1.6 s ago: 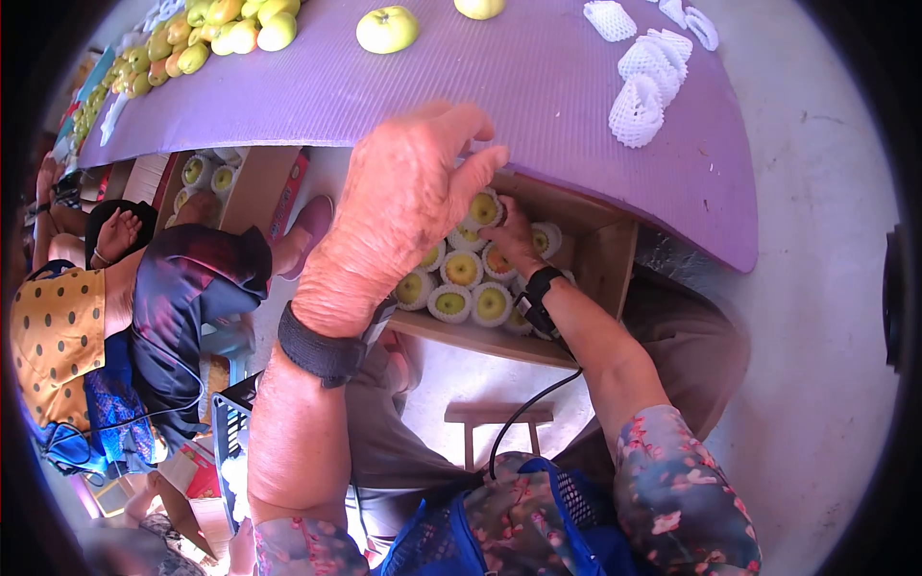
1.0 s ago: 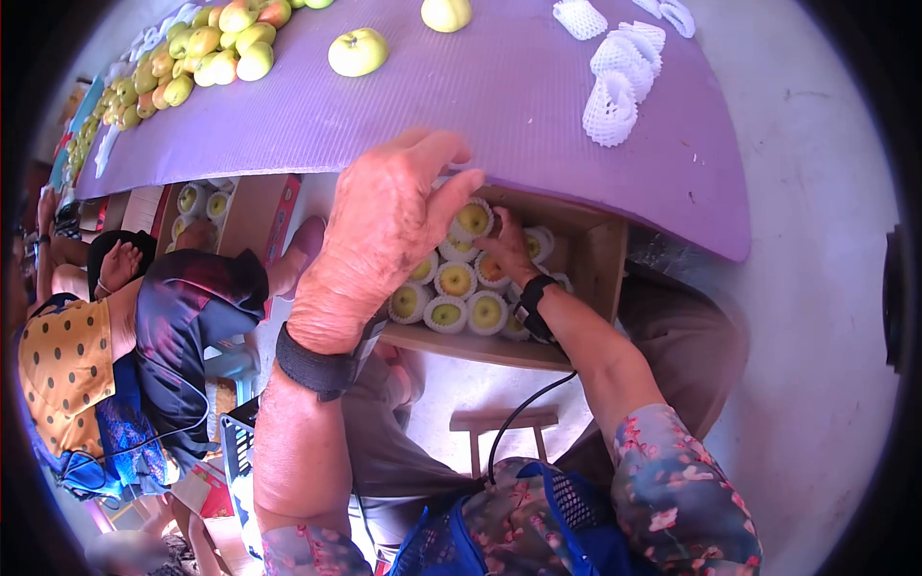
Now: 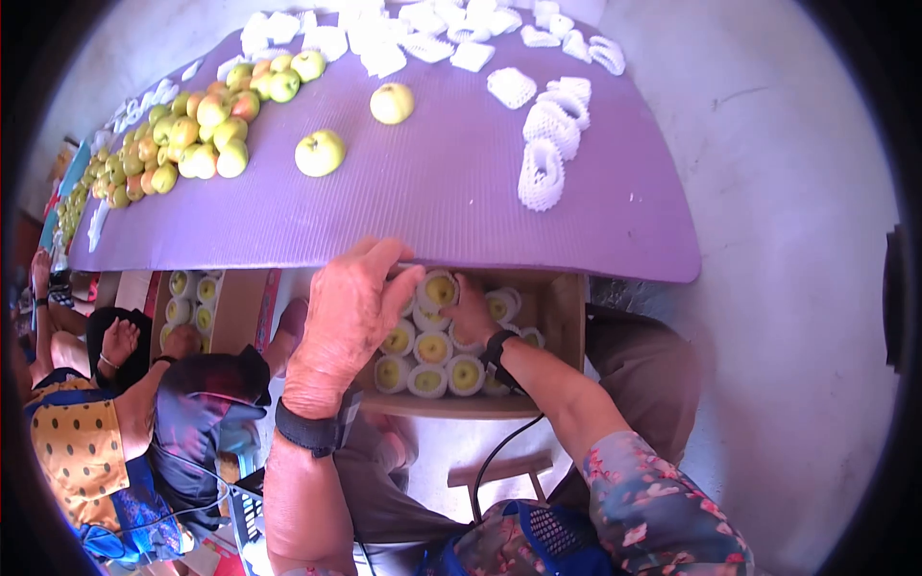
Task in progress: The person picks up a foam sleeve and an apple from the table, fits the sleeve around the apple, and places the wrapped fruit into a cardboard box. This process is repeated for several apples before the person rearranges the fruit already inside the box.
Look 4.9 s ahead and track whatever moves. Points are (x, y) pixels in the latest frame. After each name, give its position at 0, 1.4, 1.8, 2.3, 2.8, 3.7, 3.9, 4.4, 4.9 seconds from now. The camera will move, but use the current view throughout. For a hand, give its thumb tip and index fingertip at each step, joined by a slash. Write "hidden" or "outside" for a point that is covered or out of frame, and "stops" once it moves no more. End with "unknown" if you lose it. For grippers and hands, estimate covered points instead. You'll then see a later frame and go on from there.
white foam net sleeve: (540, 176) (546, 143) (460, 205) (469, 198) (461, 216) (475, 209) (482, 208) (466, 222) (452, 217)
left hand: (412, 273)/(402, 258) (410, 256)/(403, 238) (432, 213)/(425, 188) (430, 195)/(427, 183) (438, 194)/(427, 182) (436, 208)/(425, 187) (453, 214)/(439, 190) (425, 210)/(417, 199) (404, 205)/(387, 186)
right hand: (441, 310)/(452, 274) (557, 167)/(554, 151) (480, 200)/(474, 185) (497, 167)/(494, 156) (472, 186)/(468, 164) (487, 195)/(502, 181) (495, 193)/(508, 177) (462, 210)/(450, 190) (453, 198)/(478, 180)

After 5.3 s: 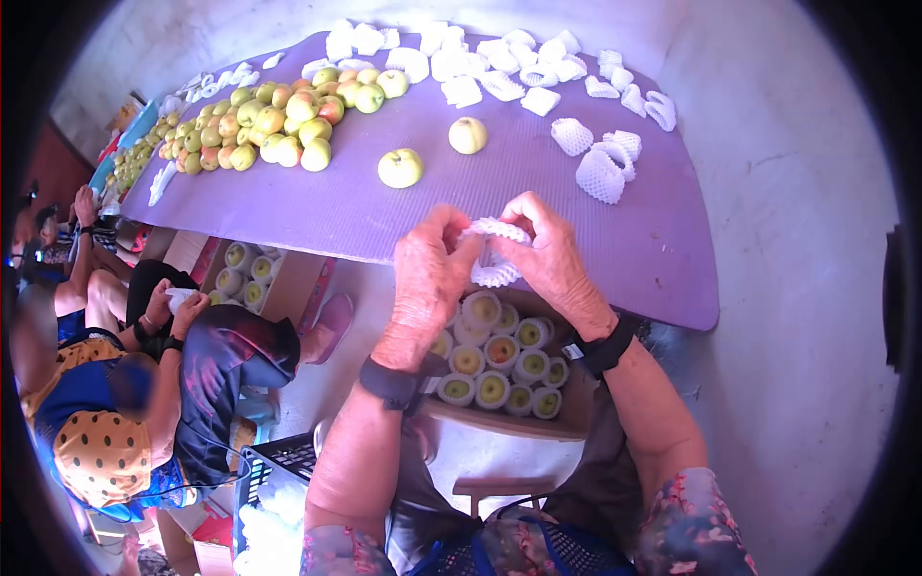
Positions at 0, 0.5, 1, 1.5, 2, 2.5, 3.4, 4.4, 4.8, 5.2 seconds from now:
white foam net sleeve: (494, 251) (488, 262) (467, 257) (446, 258) (435, 254) (437, 244) (475, 226) (492, 217) (491, 243) (495, 233)
yellow apple: (467, 135) (467, 135) (467, 135) (467, 135) (465, 135) (467, 135) (553, 190) (511, 242) (512, 234) (502, 240)
left hand: (474, 239)/(463, 232) (472, 245)/(461, 224) (437, 242)/(432, 230) (420, 239)/(413, 232) (409, 235)/(400, 231) (410, 227)/(399, 223) (450, 217)/(438, 212) (482, 219)/(471, 214) (478, 227)/(471, 217) (467, 217)/(467, 217)
right hand: (496, 238)/(511, 222) (491, 245)/(496, 229) (483, 243)/(488, 227) (437, 189)/(425, 173) (467, 142)/(462, 116) (459, 149)/(460, 115) (560, 183)/(549, 172) (514, 254)/(498, 216) (510, 238)/(505, 220) (495, 253)/(507, 218)

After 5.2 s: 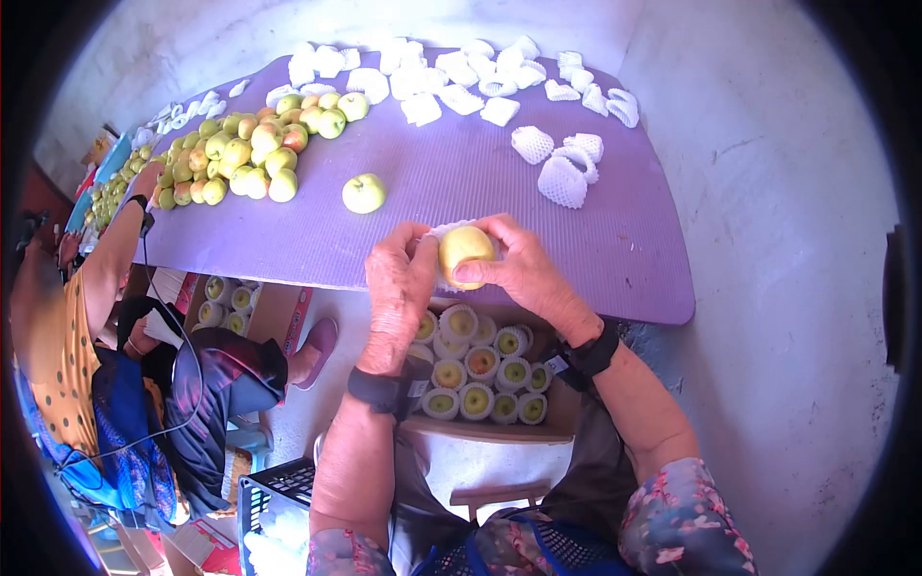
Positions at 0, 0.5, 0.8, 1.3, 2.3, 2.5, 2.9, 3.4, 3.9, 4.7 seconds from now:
white foam net sleeve: (455, 252) (474, 255) (467, 268) (441, 232) (449, 244) (445, 244) (453, 242) (457, 249) (456, 249) (458, 258)
yellow apple: (465, 256) (477, 251) (469, 264) (440, 231) (451, 248) (447, 243) (455, 242) (457, 248) (455, 249) (458, 258)
left hand: (427, 239)/(428, 238) (465, 241)/(447, 238) (481, 263)/(454, 240) (421, 214)/(424, 209) (444, 234)/(436, 218) (447, 234)/(423, 218) (451, 233)/(430, 220) (417, 230)/(417, 229) (415, 226)/(409, 218) (424, 253)/(416, 240)
right hand: (455, 272)/(467, 236) (464, 272)/(474, 217) (461, 295)/(465, 215) (486, 226)/(477, 220) (479, 238)/(464, 233) (484, 237)/(473, 233) (467, 249)/(473, 218) (465, 249)/(460, 215) (463, 254)/(456, 219) (459, 258)/(459, 219)

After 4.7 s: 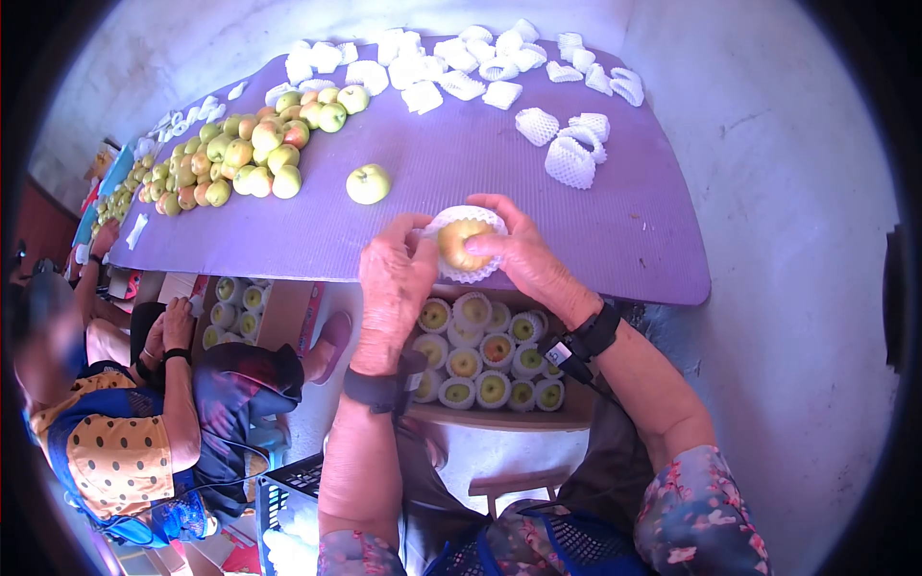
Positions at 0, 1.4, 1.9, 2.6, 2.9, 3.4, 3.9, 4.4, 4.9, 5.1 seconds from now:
white foam net sleeve: (467, 243) (455, 226) (460, 233) (460, 231) (458, 230) (438, 272) (423, 328) (429, 320) (432, 310) (432, 308)
yellow apple: (465, 243) (456, 225) (460, 232) (460, 227) (458, 229) (443, 270) (424, 328) (429, 320) (432, 310) (432, 308)
left hand: (431, 240)/(423, 227) (459, 232)/(437, 196) (462, 242)/(448, 206) (458, 239)/(444, 203) (462, 240)/(445, 206) (327, 203)/(344, 193) (293, 225)/(317, 215) (316, 223)/(339, 218) (361, 224)/(376, 222) (376, 225)/(388, 224)
right hand: (467, 243)/(466, 204) (480, 222)/(475, 197) (488, 208)/(478, 200) (463, 245)/(466, 208) (468, 223)/(459, 211) (454, 267)/(444, 234) (432, 327)/(429, 322) (431, 322)/(436, 319) (435, 309)/(439, 313) (434, 307)/(436, 315)

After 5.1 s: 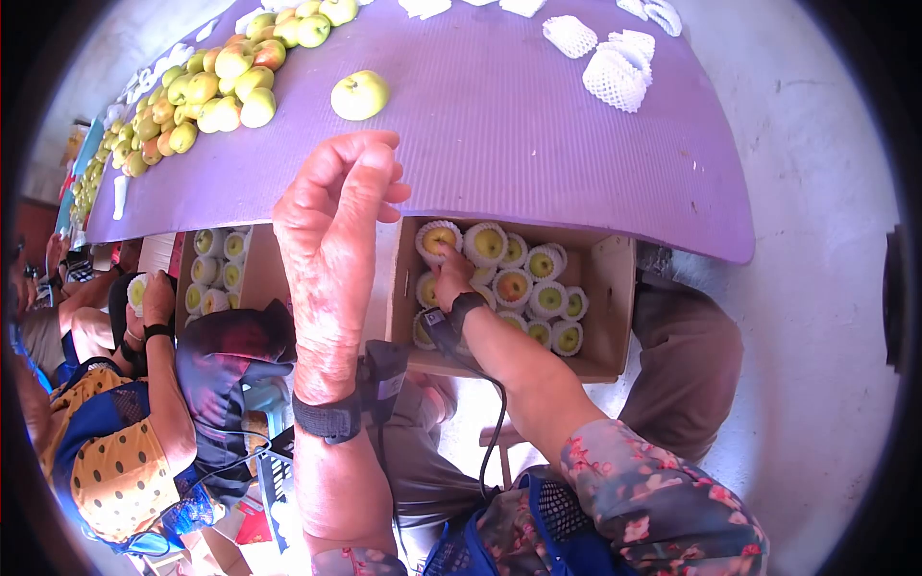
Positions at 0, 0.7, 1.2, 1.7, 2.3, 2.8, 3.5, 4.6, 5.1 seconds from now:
left hand: (377, 144)/(394, 142) (412, 162)/(416, 150) (428, 180)/(430, 164) (434, 186)/(428, 172) (440, 189)/(433, 174) (425, 181)/(421, 168) (412, 185)/(411, 173) (417, 194)/(414, 180) (434, 208)/(423, 200)
right hand: (441, 241)/(443, 249) (443, 249)/(438, 258) (447, 253)/(444, 253) (449, 251)/(443, 252) (447, 268)/(443, 264) (448, 271)/(444, 268) (440, 267)/(425, 253) (443, 265)/(422, 231) (439, 269)/(421, 246)

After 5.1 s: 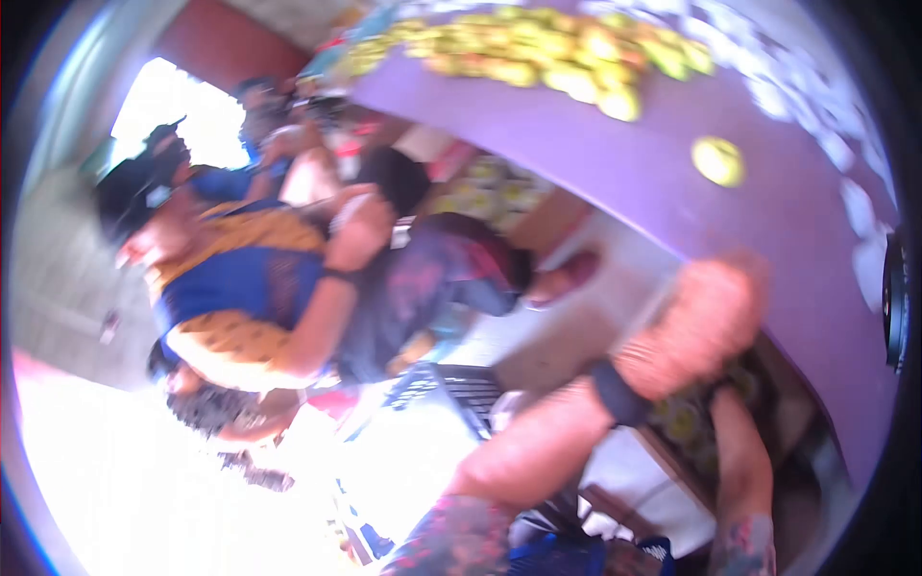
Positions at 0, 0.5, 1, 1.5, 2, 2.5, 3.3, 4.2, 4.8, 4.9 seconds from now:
green apple: (717, 160) (717, 160) (717, 160) (717, 160) (717, 160) (717, 160) (717, 160) (704, 157) (730, 161) (741, 193)
left hand: (748, 303)/(744, 291) (731, 312)/(726, 309) (745, 312)/(737, 313) (748, 314)/(741, 315) (756, 317)/(749, 314) (770, 284)/(767, 267) (663, 183)/(674, 180) (651, 174)/(661, 170) (721, 199)/(694, 183) (754, 206)/(734, 190)

